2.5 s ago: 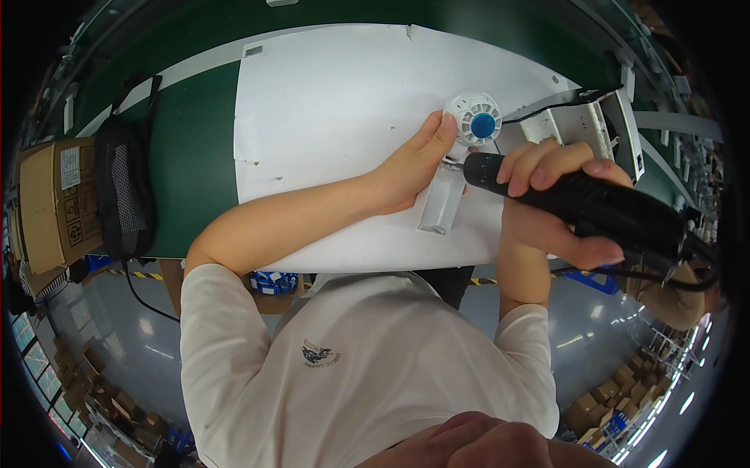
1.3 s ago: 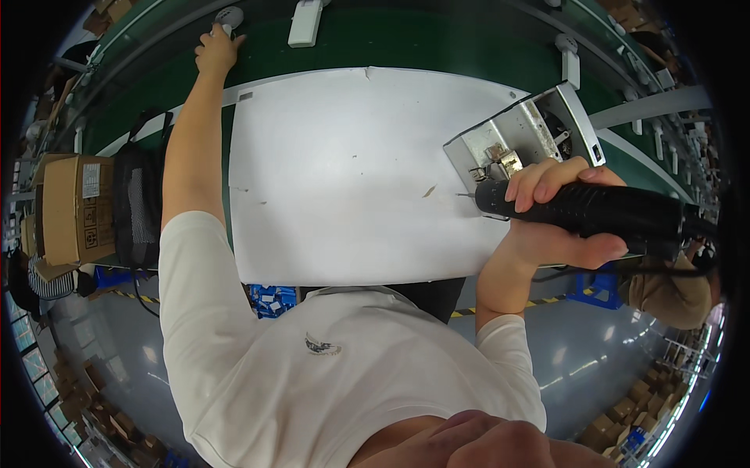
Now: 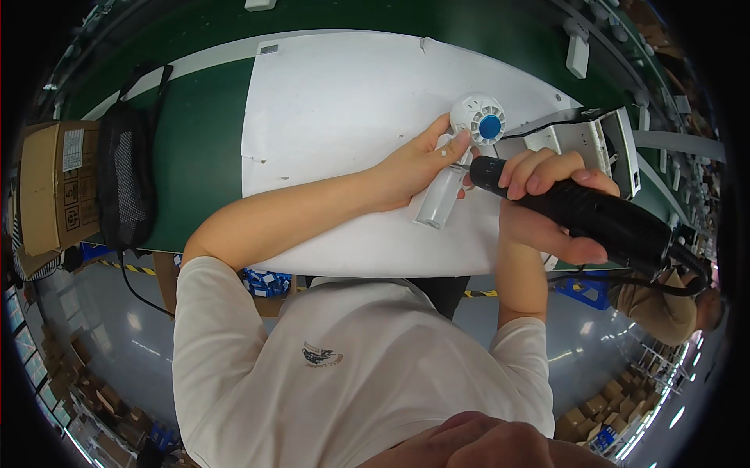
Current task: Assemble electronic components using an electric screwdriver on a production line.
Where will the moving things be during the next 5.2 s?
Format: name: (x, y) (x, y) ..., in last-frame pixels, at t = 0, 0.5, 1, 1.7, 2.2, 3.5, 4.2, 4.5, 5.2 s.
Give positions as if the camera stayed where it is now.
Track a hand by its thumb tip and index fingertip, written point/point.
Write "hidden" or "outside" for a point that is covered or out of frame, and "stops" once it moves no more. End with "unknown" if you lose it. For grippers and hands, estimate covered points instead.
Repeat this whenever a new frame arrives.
black electric screwdriver: (574, 208) (625, 237) (587, 234) (571, 202) (644, 242) (579, 203) (573, 194) (606, 215) (583, 212)
white handheld fan: (459, 158) (459, 158) (463, 171) (454, 173) outside outside stops
white handheld fan: (577, 49) (577, 49) (577, 49) (577, 49) (577, 49) (462, 164) (462, 164) (466, 161) (463, 166)
left hand: (465, 132)/(477, 128) (465, 127)/(470, 126) (466, 134)/(478, 141) (468, 134)/(479, 143) outside (464, 127)/(472, 127) stops
right hand: (598, 285)/(590, 174) (648, 324)/(645, 210) (625, 327)/(626, 210) (597, 274)/(566, 162) (646, 278)/(630, 169) (609, 275)/(589, 167) (601, 262)/(567, 159) (639, 296)/(613, 182) (616, 296)/(597, 177)

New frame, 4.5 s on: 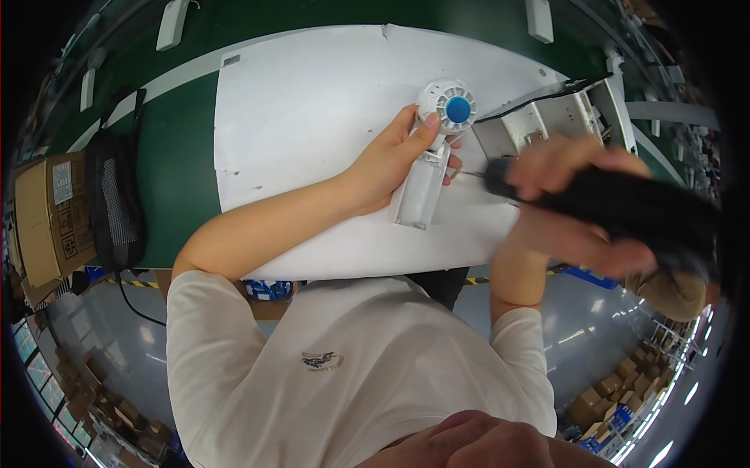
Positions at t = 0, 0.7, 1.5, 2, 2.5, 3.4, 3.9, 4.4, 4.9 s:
black electric screwdriver: (600, 202) (572, 201) (473, 113) (623, 230) (622, 182) (636, 254) (613, 236) (606, 232) (656, 280)
white handheld fan: (434, 152) (428, 157) (452, 216) outside (130, 36) stops
white handheld fan: (539, 19) (539, 19) (539, 19) (539, 19) outside (477, 182) (472, 167) (476, 175) (452, 154)
left hand: (439, 116)/(449, 113) (436, 116)/(444, 114) (430, 139)/(434, 135) outside outside (433, 114)/(448, 127) (428, 106)/(439, 111) (431, 112)/(440, 110) (443, 114)/(461, 133)
right hand: (642, 295)/(606, 163) (614, 297)/(585, 159) (432, 156)/(465, 98) (611, 273)/(604, 212) (620, 236)/(591, 158) (595, 293)/(631, 215) (565, 246)/(610, 196) (548, 229)/(603, 195) (640, 313)/(660, 232)

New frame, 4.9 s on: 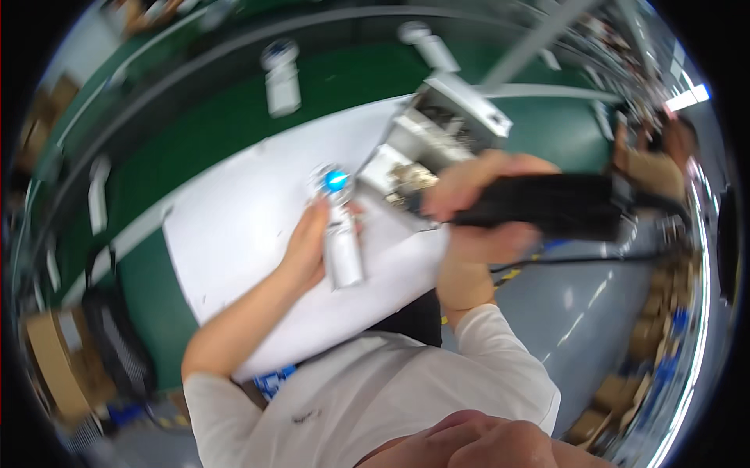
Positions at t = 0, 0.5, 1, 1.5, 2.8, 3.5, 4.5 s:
black electric screwdriver: (527, 205) (467, 185) (420, 183) (402, 182) (468, 186) (388, 178) (487, 208)
white handheld fan: (340, 225) (323, 227) (309, 230) (294, 231) (254, 243) (232, 257) (124, 254)
white handheld fan: (429, 47) (429, 47) (429, 47) (429, 47) (429, 47) (429, 47) (227, 102)
left hand: (322, 198)/(347, 202) (330, 192)/(348, 191) (329, 189)/(350, 187) (328, 190)/(346, 187) (330, 187)/(349, 188) (326, 191)/(347, 187) (227, 97)/(202, 95)
right hand: (529, 245)/(505, 164) (505, 194)/(465, 132) (465, 191)/(411, 146) (438, 188)/(389, 150) (515, 191)/(457, 130) (415, 186)/(356, 162) (534, 243)/(476, 178)

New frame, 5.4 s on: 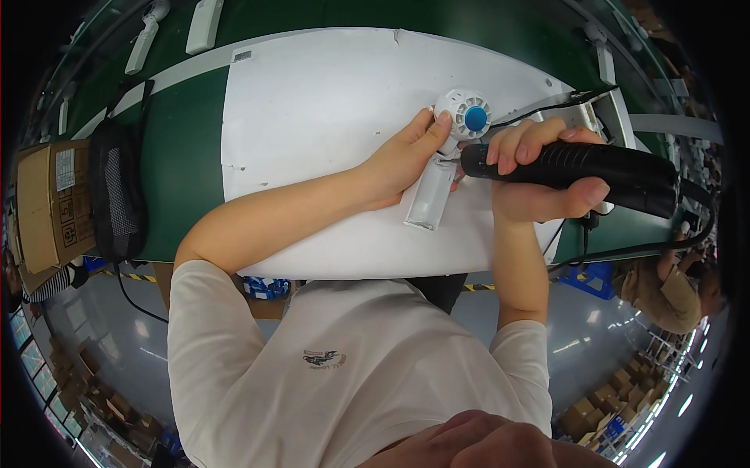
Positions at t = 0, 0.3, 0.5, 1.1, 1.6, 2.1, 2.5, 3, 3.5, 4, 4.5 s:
black electric screwdriver: (571, 171) (571, 165) (628, 219) (590, 193) (577, 153) (542, 146) (578, 150) (531, 118) (495, 119) (485, 114) (511, 114)
white handheld fan: (445, 157) (450, 157) (459, 157) (452, 160) (450, 162) (631, 365) (671, 233) hidden hidden hidden hidden
white handheld fan: (602, 56) (602, 56) (602, 56) (602, 56) (602, 56) (602, 56) (602, 56) (602, 56) outside (440, 12) (413, 103)
left hand: (448, 113)/(461, 125) (445, 115)/(458, 126) (446, 113)/(462, 124) (452, 114)/(468, 127) (451, 115)/(466, 132) (435, 124)/(442, 105) (372, 6)/outside outside outside outside (381, 61)/(419, 81)
right hand: (609, 197)/(572, 133) (598, 197)/(551, 122) (643, 270)/(631, 172) (622, 251)/(590, 152) (586, 181)/(540, 112) (513, 177)/(513, 161) (545, 165)/(556, 142) (495, 152)/(524, 124) (459, 159)/(491, 125) (446, 153)/(482, 114) (467, 135)/(479, 109)

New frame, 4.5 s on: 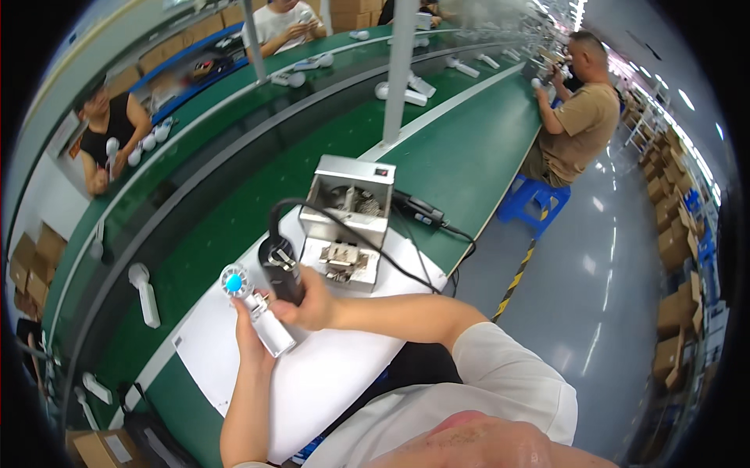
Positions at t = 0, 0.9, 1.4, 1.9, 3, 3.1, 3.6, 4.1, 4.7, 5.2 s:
black electric screwdriver: (282, 269) (297, 279) (293, 281) (356, 230) (287, 269) (330, 248) (318, 284) (295, 280) (353, 237) (348, 248)
white handheld fan: (255, 309) (245, 305) (252, 303) (255, 337) (246, 341) (244, 342) (241, 345) (240, 349) (213, 289) (147, 343)
white handheld fan: (401, 94) (401, 94) (401, 94) (401, 94) (401, 94) (401, 94) (401, 94) (401, 94) (401, 94) (250, 190)
left hand: (232, 299)/(261, 287) (236, 296)/(271, 295) (248, 293)/(252, 283) (276, 300)/(292, 293) (275, 298)/(288, 288) (277, 298)/(289, 287) (278, 297)/(289, 286) (275, 297)/(293, 289) (241, 249)/(225, 237) (304, 170)/(288, 166)
right hand: (273, 306)/(270, 285) (284, 321)/(274, 295) (281, 317)/(276, 292) (362, 229)/(343, 203) (299, 272)/(269, 268) (363, 238)/(305, 234) (360, 279)/(296, 267) (314, 275)/(277, 271) (342, 250)/(338, 213) (386, 242)/(323, 230)

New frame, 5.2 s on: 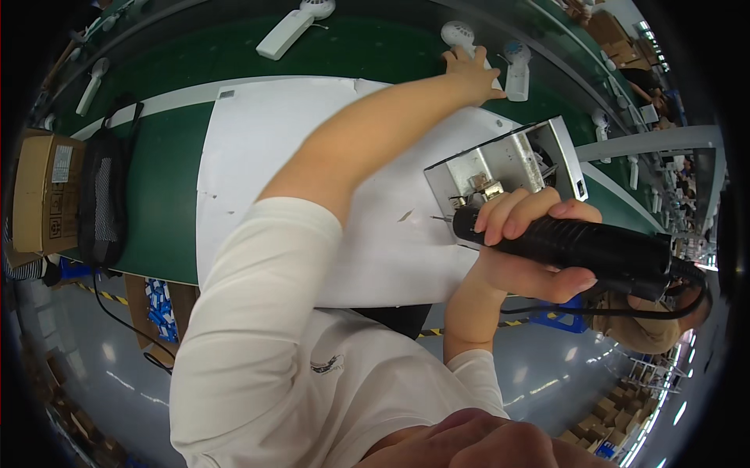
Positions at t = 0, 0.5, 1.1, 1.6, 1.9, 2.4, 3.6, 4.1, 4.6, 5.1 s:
black electric screwdriver: (565, 245) (559, 271) (484, 209) (537, 219) (566, 216) (488, 204) (473, 183) (458, 157) (463, 164) (465, 161)
white handheld fan: (471, 51) (396, 137) (377, 200) (375, 197) (374, 197) (355, 200) (201, 19) hidden hidden hidden
left hand: (502, 90)/(491, 70) (411, 133)/(390, 104) (389, 158)/(397, 154) (387, 159)/(400, 158) (391, 160)/(404, 158) (391, 159)/(403, 156) (243, 36)/(236, 11) (392, 117)/(402, 110) (410, 161)/(404, 158) (407, 163)/(402, 160)
right hand: (594, 287)/(567, 201) (591, 327)/(572, 234) (515, 249)/(476, 173) (565, 267)/(527, 180) (596, 246)/(564, 173) (522, 254)/(472, 169) (462, 188)/(454, 158) (432, 155)/(429, 148) (443, 162)/(439, 143) (447, 158)/(444, 141)

